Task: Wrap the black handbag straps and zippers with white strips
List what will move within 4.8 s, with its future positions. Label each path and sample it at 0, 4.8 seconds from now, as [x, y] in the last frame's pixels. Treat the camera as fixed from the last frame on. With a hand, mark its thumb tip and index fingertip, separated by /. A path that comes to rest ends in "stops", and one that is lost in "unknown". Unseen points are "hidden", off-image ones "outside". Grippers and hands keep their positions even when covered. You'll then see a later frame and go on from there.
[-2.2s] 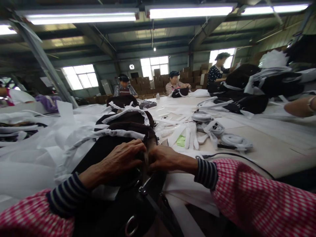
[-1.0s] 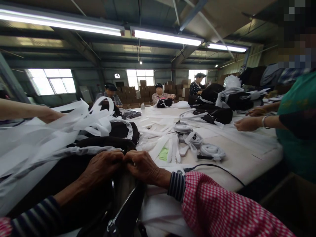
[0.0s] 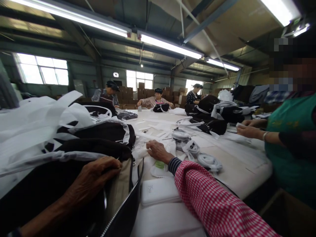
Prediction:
black handbag: [86, 201] [83, 207]
right hand: [149, 151]/[147, 150] [169, 143]/[171, 139]

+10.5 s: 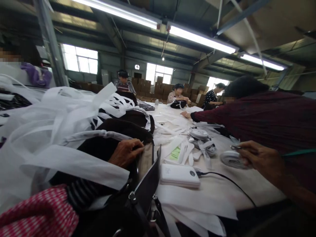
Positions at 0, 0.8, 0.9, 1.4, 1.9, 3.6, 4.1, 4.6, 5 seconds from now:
black handbag: [121, 188] [118, 187] [120, 187] [120, 189] [119, 189] [119, 188] [124, 167] [124, 186] [123, 186]
coiled white-wrapped strap with metal clasp: [234, 159] [158, 157] [161, 157] [163, 158] [165, 158] stops
left hand: [144, 148]/[144, 150] [142, 144]/[140, 149] [142, 144]/[141, 149] [142, 145]/[142, 149] [142, 145]/[141, 150] [138, 152]/[144, 151] [145, 144]/[146, 143] [148, 144]/[145, 142] [149, 147]/[145, 141]
right hand: [237, 149]/[237, 150] [155, 156]/[157, 157] [156, 157]/[158, 158] [151, 157]/[152, 156] [151, 155]/[156, 155] [150, 154]/[152, 154] [151, 152]/[150, 152] [158, 147]/[156, 146] [156, 148]/[154, 147]

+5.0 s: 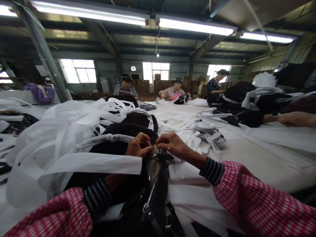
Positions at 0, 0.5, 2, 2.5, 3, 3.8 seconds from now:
black handbag: [131, 191] [134, 189] [134, 161] [145, 143] [139, 158] [132, 186]
coiled white-wrapped strap with metal clasp: [173, 157] [172, 157] [182, 153] [182, 153] [182, 153] hidden
right hand: [160, 148]/[157, 148] [163, 150]/[162, 150] [152, 144]/[155, 148] [155, 145]/[155, 146] [158, 145]/[158, 147] [155, 147]/[157, 151]

